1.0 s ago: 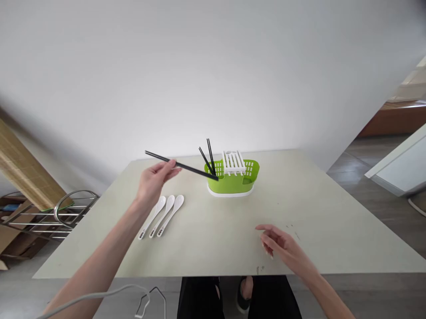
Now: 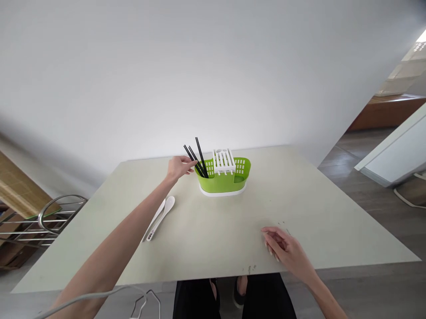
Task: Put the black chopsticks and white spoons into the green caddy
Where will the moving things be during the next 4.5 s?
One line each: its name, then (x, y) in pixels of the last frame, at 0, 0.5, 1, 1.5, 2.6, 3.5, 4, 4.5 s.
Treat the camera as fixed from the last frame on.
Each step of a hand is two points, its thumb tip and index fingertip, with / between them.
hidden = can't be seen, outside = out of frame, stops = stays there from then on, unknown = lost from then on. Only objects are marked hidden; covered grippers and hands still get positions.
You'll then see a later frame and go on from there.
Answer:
white spoon: (157, 214) (157, 214) (142, 219) (135, 209) (193, 167) (191, 174) stops
white spoon: (158, 218) (158, 218) (158, 218) (158, 218) (158, 218) (156, 216) (146, 210) (187, 214)
left hand: (203, 163)/(194, 165) (158, 199)/(155, 199) (148, 224)/(140, 230) (144, 215)/(142, 220) (139, 225)/(144, 230) (151, 222)/(148, 230) (145, 214)/(136, 232) (183, 225)/(177, 241)
right hand: (266, 235)/(260, 233) (265, 236)/(260, 234) (263, 238)/(259, 236) (256, 237)/(252, 237) (198, 160)/(204, 163) (196, 172)/(201, 169) (212, 198)/(208, 199) (186, 198)/(191, 201)

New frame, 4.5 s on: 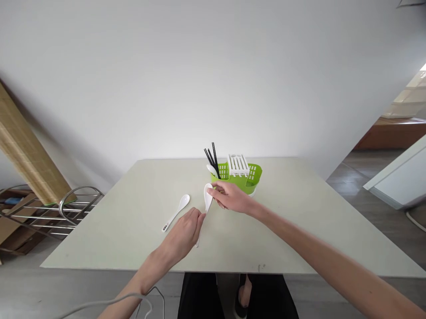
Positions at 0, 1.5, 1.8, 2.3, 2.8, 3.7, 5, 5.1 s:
white spoon: (206, 205) (213, 172) (260, 155) stops
white spoon: (177, 212) (176, 208) (188, 204) (221, 184) (222, 168) (220, 178) (267, 159) (267, 159)
left hand: (203, 214)/(196, 228) (173, 217)/(171, 225) (186, 215)/(184, 221) (199, 217)/(197, 211) (191, 221)/(191, 224) stops
right hand: (208, 190)/(210, 194) (216, 174)/(216, 175) (212, 192)/(211, 184) (226, 174)/(228, 180) (221, 167)/(224, 167) (224, 181)/(218, 178) (254, 185)/(247, 165) (255, 184)/(248, 164)

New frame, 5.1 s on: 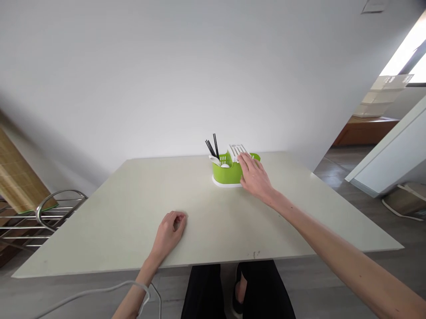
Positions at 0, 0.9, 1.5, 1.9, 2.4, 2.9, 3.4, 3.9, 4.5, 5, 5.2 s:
green utensil caddy: (235, 171) (256, 160) (265, 157) (263, 156) stops
left hand: (185, 218)/(185, 221) (187, 216)/(185, 219) (188, 216)/(186, 219) (185, 212)/(182, 208) (180, 194)/(172, 185) (179, 187)/(171, 179) (178, 186)/(171, 178) (185, 196)/(178, 186) (193, 215)/(188, 199) stops
right hand: (246, 176)/(238, 157) (264, 167)/(261, 147) (274, 165)/(274, 143) (265, 191)/(273, 174) (260, 191)/(264, 183) (258, 191)/(262, 182) (257, 190)/(261, 181) (257, 190)/(261, 181) (257, 190)/(261, 181) (271, 173)/(278, 158) (271, 175)/(274, 159)

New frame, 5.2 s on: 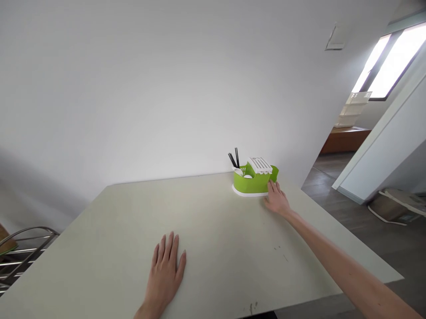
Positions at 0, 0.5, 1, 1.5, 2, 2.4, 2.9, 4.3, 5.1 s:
green utensil caddy: (255, 179) (253, 181) (248, 182) (234, 191) (219, 205) stops
black chopsticks: (234, 159) (234, 159) (234, 159) (234, 159) (234, 159) (234, 159) (197, 186) (105, 260) (112, 266)
left hand: (183, 257)/(178, 236) (182, 257)/(177, 236) (183, 258)/(178, 235) (182, 257)/(177, 236) (178, 245)/(177, 232) (182, 179)/(186, 184) (204, 177)/(201, 181) (134, 214)/(133, 221) (123, 211)/(122, 211)
right hand: (266, 197)/(268, 180) (262, 201)/(267, 182) (257, 205)/(262, 185) (243, 215)/(248, 194) (233, 234)/(234, 211) (262, 246)/(267, 224) (267, 247)/(267, 229) (266, 251)/(265, 238) (266, 252)/(264, 237)

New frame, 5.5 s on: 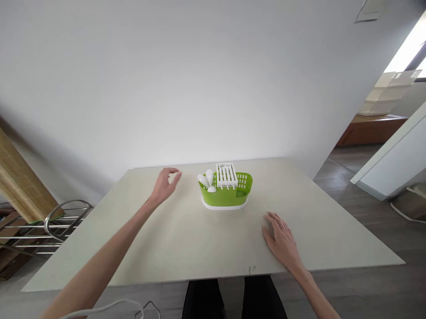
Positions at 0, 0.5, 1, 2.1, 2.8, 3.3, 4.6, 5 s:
white spoon: (203, 181) (203, 181) (203, 181) (203, 181) (208, 181) (201, 173) (161, 215) (165, 218)
white spoon: (212, 190) (211, 188) (154, 170) (157, 215) stops
left hand: (180, 173)/(179, 172) (210, 189)/(216, 188) (141, 167)/(141, 168) (163, 199)/(163, 200) (207, 174)/(197, 176) (193, 155)/(194, 164) (178, 205)/(172, 207) (199, 176)/(194, 181)

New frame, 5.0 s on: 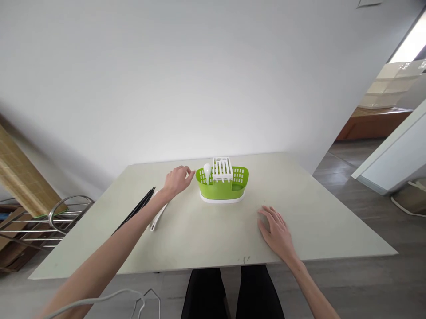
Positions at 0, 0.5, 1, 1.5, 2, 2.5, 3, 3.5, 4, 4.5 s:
green utensil caddy: (222, 183) (222, 183) (222, 183) (222, 183) (222, 183) (222, 181) (184, 168) (163, 168) (161, 172) (154, 175)
white spoon: (207, 172) (205, 162) (170, 195) (169, 214) (163, 214) stops
left hand: (195, 171)/(190, 176) (207, 167)/(202, 171) (178, 190)/(171, 200) (173, 209)/(164, 221) (174, 193)/(170, 196) (233, 178)/(229, 163) (182, 162)/(182, 151) (159, 161)/(158, 153) (158, 166)/(155, 155) (191, 234)/(195, 217)

